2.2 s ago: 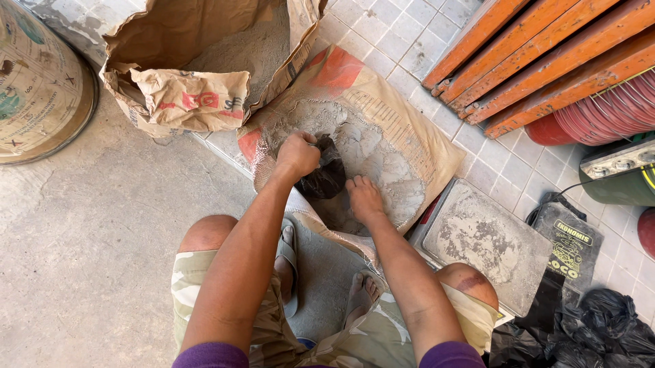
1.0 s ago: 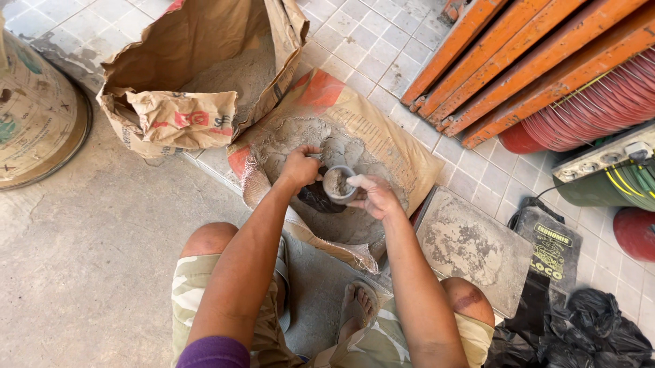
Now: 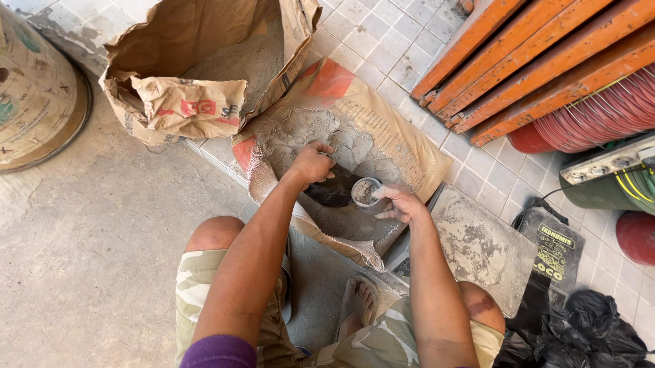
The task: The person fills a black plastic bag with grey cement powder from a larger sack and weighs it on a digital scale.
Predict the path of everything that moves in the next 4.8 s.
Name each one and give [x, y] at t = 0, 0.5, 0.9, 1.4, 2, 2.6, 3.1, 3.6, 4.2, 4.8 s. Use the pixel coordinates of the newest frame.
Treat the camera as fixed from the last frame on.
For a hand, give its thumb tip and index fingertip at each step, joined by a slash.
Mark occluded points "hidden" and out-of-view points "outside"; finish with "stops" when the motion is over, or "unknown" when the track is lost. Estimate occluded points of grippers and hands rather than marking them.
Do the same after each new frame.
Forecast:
black plastic bag: [332, 187] [324, 191] [315, 190] [328, 183] [334, 191] [336, 177] [337, 183] [353, 182] [505, 236] [523, 269]
small grey plastic cup: [367, 193] [343, 165] [337, 167] [372, 197] [358, 204] [345, 211] stops
left hand: [332, 164]/[332, 155] [326, 161]/[328, 151] [323, 155]/[323, 147] [314, 150]/[315, 140] [336, 162]/[338, 153] [310, 142]/[315, 144] [320, 151]/[324, 154] [364, 145]/[356, 140] [537, 207]/[542, 190] [536, 251]/[533, 231]
right hand: [374, 193]/[373, 188] [326, 180]/[353, 165] [327, 186]/[348, 157] [375, 191]/[377, 185] [340, 188]/[354, 189] [358, 155]/[359, 160] [358, 166]/[358, 170] [376, 167]/[375, 168] [544, 232]/[548, 231] [545, 273]/[547, 273]

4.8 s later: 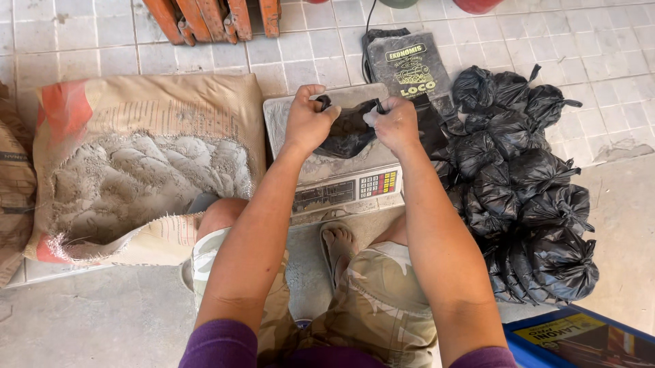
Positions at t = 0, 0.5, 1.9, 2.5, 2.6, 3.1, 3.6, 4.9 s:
black plastic bag: [348, 131] [348, 125] [102, 217] [89, 223] [94, 219] [92, 229] [88, 252] [63, 237]
small grey plastic cup: [203, 204] [203, 204] [203, 204] [199, 221] [204, 220] [141, 207] [69, 216] [180, 220]
left hand: [337, 109]/[324, 93] [339, 116]/[326, 105] [38, 204]/[52, 204] [27, 214]/[35, 222] [37, 214]/[46, 220] [60, 218]/[68, 219] [12, 227]/[46, 223] outside
right hand: [369, 117]/[372, 113] [366, 115]/[372, 113] [108, 182]/[110, 182] [167, 242]/[173, 220] [173, 234]/[173, 217] [103, 235]/[101, 194] [58, 243]/[19, 240] [180, 238]/[171, 209]

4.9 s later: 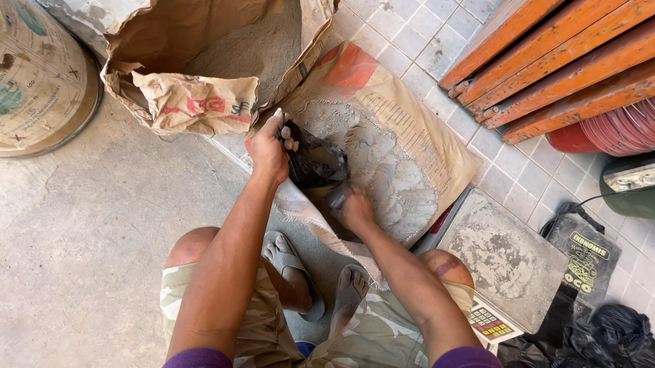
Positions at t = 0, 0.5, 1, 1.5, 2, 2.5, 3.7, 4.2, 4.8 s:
black plastic bag: [315, 160] [321, 164] [328, 170] [329, 170] [326, 169] [310, 172] [339, 173] [334, 174] [478, 220]
small grey plastic cup: [338, 197] [338, 217] [348, 206] [348, 206] [344, 203] [323, 157] [351, 209] stops
left hand: [281, 113]/[288, 115] [302, 125]/[298, 127] [325, 144]/[319, 140] [313, 151]/[308, 140] [317, 158]/[313, 144] [299, 141]/[308, 146] [342, 155]/[334, 149] [325, 143]/[318, 138] [492, 167]/[482, 172]
right hand: [332, 212]/[344, 187] [341, 218]/[349, 199] [367, 189]/[369, 176] [368, 185]/[373, 166] [341, 221]/[352, 196] [319, 181]/[325, 140] [356, 231]/[360, 199] [363, 145]/[361, 154] [515, 213]/[519, 211]

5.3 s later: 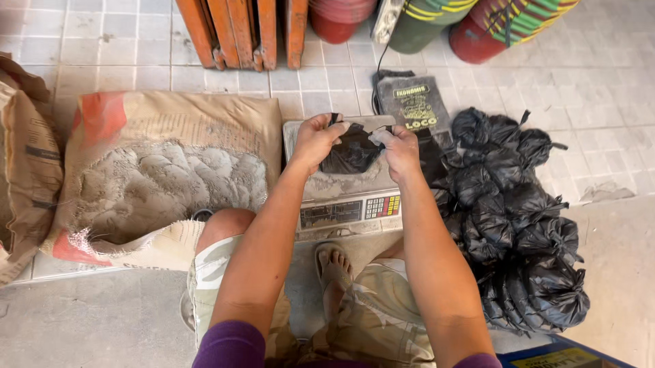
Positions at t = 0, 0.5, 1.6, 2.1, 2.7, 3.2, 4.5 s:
black plastic bag: [351, 150] [354, 142] [356, 140] [356, 140] [354, 156] [350, 161] [340, 158]
left hand: [345, 125]/[343, 119] [344, 135]/[341, 137] [356, 120]/[320, 106] [353, 126]/[326, 119] [351, 138]/[354, 129] [355, 130]/[350, 129] [313, 133]/[314, 137]
right hand: [376, 133]/[377, 134] [369, 137]/[373, 136] [404, 101]/[420, 100] [372, 112]/[385, 114] [348, 141]/[350, 123] [346, 135]/[349, 137] [360, 183]/[360, 179]

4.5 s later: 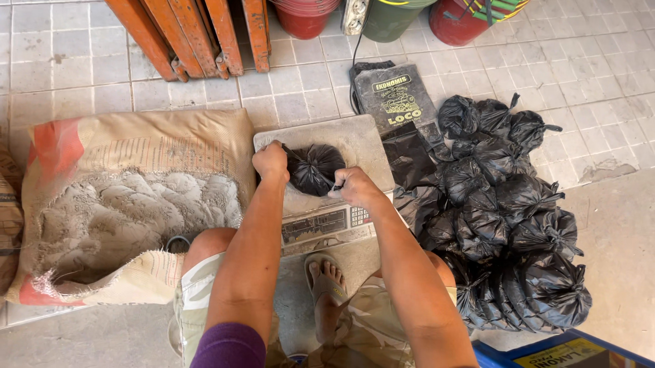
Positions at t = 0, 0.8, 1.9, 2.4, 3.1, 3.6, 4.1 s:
black plastic bag: [314, 169] [321, 178] [314, 170] [330, 174] [477, 254] [473, 283] [473, 281]
left hand: [284, 143]/[287, 147] [325, 151]/[327, 133] [301, 146]/[301, 148] [331, 179]/[333, 160] [480, 244]/[488, 239] [475, 276]/[485, 276] [472, 272]/[487, 260]
right hand: [337, 194]/[337, 190] [326, 149]/[322, 148] [319, 186]/[327, 181] [333, 170]/[337, 168] [490, 252]/[493, 251] [484, 291]/[482, 283] [486, 274]/[501, 269]

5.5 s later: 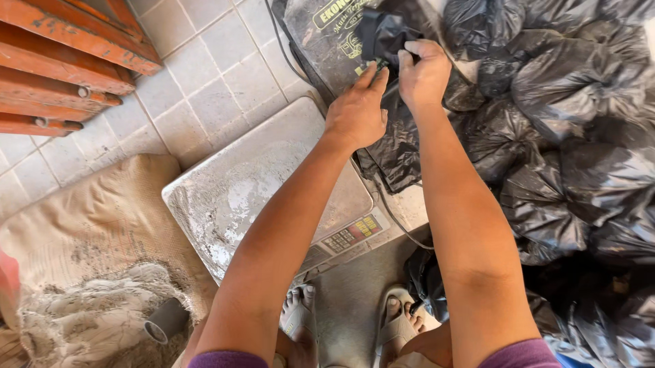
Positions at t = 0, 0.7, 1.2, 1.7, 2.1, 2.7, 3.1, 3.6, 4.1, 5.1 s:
small grey plastic cup: [166, 321] [166, 321] [166, 321] [166, 321] [166, 321] [166, 321] [166, 321] [166, 321] [166, 321] [135, 360]
black plastic bag: [387, 36] [298, 243] [164, 303] outside outside outside outside [61, 363] outside outside
left hand: [384, 112]/[384, 68] [230, 241]/[230, 223] [82, 349]/[83, 316] outside outside outside/[15, 354] outside [54, 362]/[37, 338] outside outside
right hand: [404, 51]/[405, 45] [252, 222]/[221, 178] [97, 284]/[126, 258] outside/[1, 366] outside outside outside outside outside/[49, 356] [125, 367]/[148, 354]

